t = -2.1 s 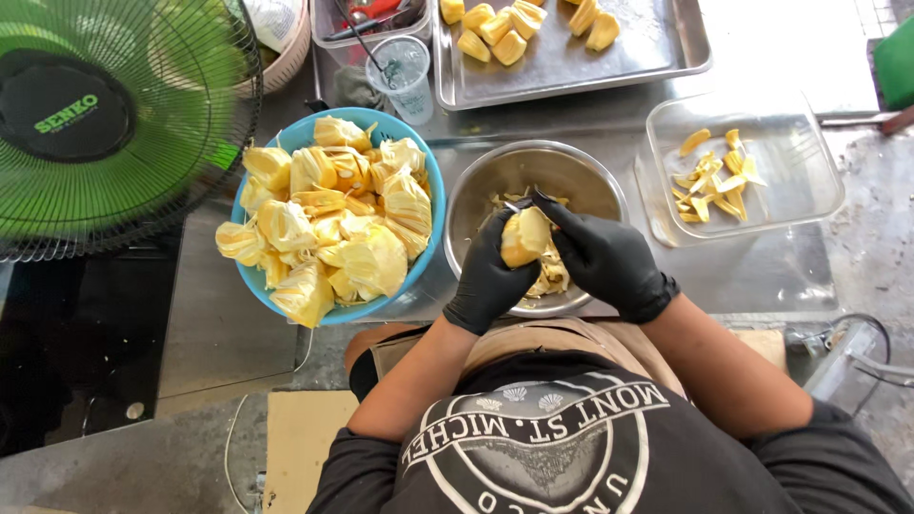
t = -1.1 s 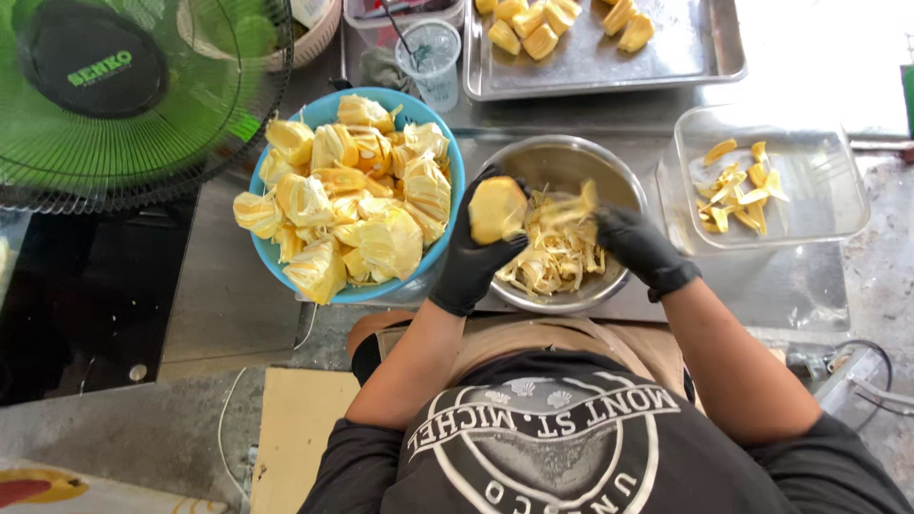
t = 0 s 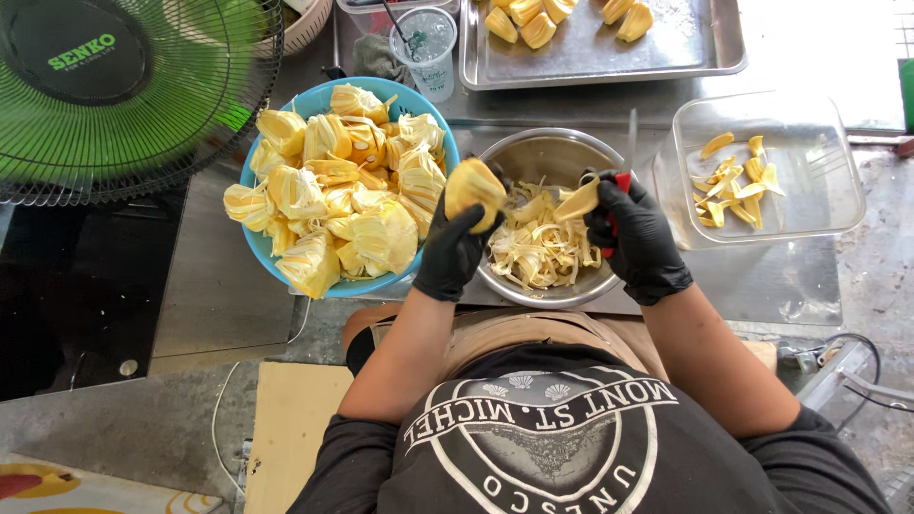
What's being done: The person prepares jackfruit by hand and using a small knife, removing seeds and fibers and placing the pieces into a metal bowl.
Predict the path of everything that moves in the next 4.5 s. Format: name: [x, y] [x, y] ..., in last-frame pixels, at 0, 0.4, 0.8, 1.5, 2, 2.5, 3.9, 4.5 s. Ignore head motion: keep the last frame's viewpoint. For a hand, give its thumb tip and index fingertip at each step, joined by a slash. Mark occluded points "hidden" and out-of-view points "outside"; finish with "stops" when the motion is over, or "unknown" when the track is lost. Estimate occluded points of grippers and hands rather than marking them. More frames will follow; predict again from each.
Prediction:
small red-handled knife: [626, 174] [608, 180] [609, 187] [600, 189] [588, 198] [677, 156] [508, 196] hidden
smooth yellow jackfruit pod: [474, 193] [544, 253] [501, 223] [507, 235] [508, 229] [519, 222] [504, 217] [473, 217]
thin yellow jackfruit strip: [577, 201] [563, 199] [542, 188] [548, 217] [551, 202] [623, 172] [712, 190] [712, 190]
left hand: [488, 216]/[479, 169] [557, 282]/[563, 216] [498, 243]/[513, 208] [506, 257]/[522, 217] [515, 261]/[525, 208] [532, 256]/[532, 201] [533, 223]/[490, 184] [468, 249]/[472, 174]
right hand: [603, 187]/[592, 181] [579, 199]/[576, 198] [571, 209]/[574, 185] [579, 207]/[574, 191] [573, 208]/[575, 191] [648, 143]/[643, 137] [530, 220]/[519, 186] [582, 202]/[562, 199]

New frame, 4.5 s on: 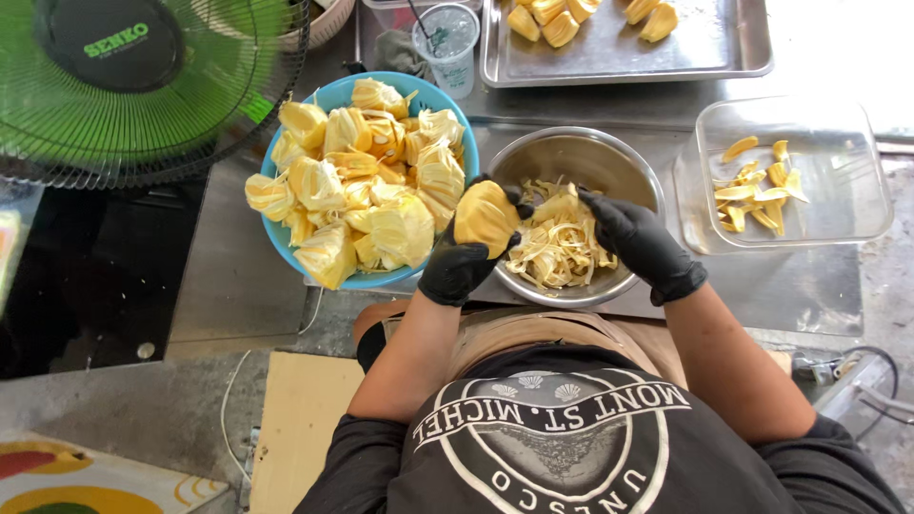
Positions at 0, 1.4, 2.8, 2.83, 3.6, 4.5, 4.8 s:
small red-handled knife: hidden [608, 211] [537, 231] [538, 228] hidden [606, 209] [570, 223]
smooth yellow jackfruit pod: [486, 217] [509, 207] [513, 216] [515, 216] [502, 228] [509, 212] [514, 218]
left hand: [479, 249]/[485, 175] [522, 245]/[504, 171] [539, 234]/[496, 178] [541, 234]/[498, 179] [534, 247]/[498, 180] [462, 193]/[530, 187] [474, 199]/[539, 197]
right hand: [595, 204]/[574, 200] [582, 221]/[586, 203] [548, 246]/[535, 197] [546, 245]/[534, 195] [594, 208]/[588, 175] [572, 217]/[569, 190] [547, 240]/[546, 198]

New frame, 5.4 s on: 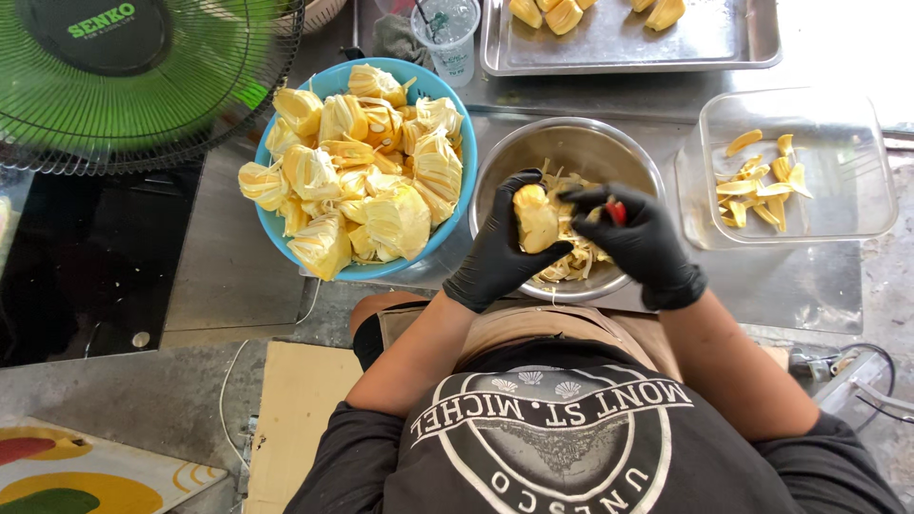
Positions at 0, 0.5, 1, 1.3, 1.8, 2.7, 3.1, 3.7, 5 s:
small red-handled knife: [614, 211] [623, 200] [582, 222] [572, 257] [570, 257] [592, 230] [580, 246] [634, 210] [627, 159]
smooth yellow jackfruit pod: [536, 218] [525, 206] [517, 226] [523, 238] [524, 240] [534, 244] [547, 241] [526, 239] [615, 88]
left hand: [569, 251]/[541, 179] [545, 243]/[512, 166] [557, 251]/[501, 190] [566, 253]/[502, 213] [561, 251]/[511, 222] [564, 257]/[526, 222] [561, 257]/[545, 213] [550, 282]/[509, 191] [425, 272]/[403, 218]
right hand: [578, 225]/[575, 205] [598, 214]/[599, 189] [590, 247]/[580, 220] [579, 274]/[566, 227] [581, 277]/[564, 234] [573, 248]/[568, 222] [569, 252]/[573, 218] [605, 212]/[600, 205] [650, 69]/[637, 89]

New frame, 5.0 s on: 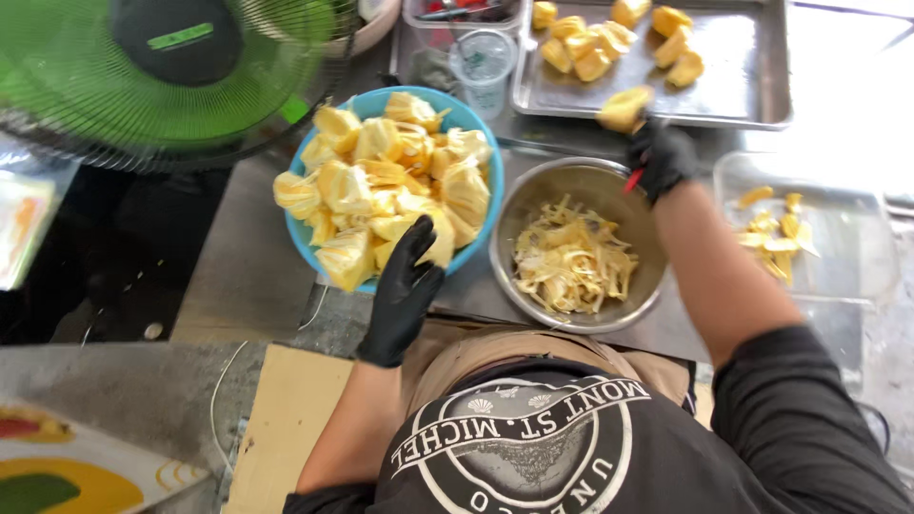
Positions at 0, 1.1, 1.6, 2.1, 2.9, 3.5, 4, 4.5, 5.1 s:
small red-handled knife: [634, 177] [631, 248] [634, 267] [606, 235] [635, 212] [605, 212] [611, 194] [574, 230] [567, 209]
smooth yellow jackfruit pod: [624, 110] [657, 46] stops
wedge-shaped fibrous jackfruit chunk: [344, 258] [310, 248] [421, 140] stops
pale fibrous jackfruit chunk: [343, 188] [343, 188] [348, 171] [380, 163] [568, 204] [578, 228] [531, 203] [550, 208] [553, 215]
left hand: [442, 273]/[423, 222] [341, 269]/[296, 229] [376, 201]/[339, 157] [336, 173]/[348, 145] [554, 219]/[527, 193] [533, 213]/[524, 155] [543, 210]/[546, 193] [561, 224]/[557, 190] [566, 227]/[558, 197]
right hand: [657, 94]/[644, 111] [621, 215]/[598, 209] [620, 257]/[598, 237] [594, 246]/[573, 224] [584, 221]/[606, 189] [597, 227]/[572, 211] [610, 204]/[595, 186] [581, 243]/[581, 196] [575, 228]/[571, 185]

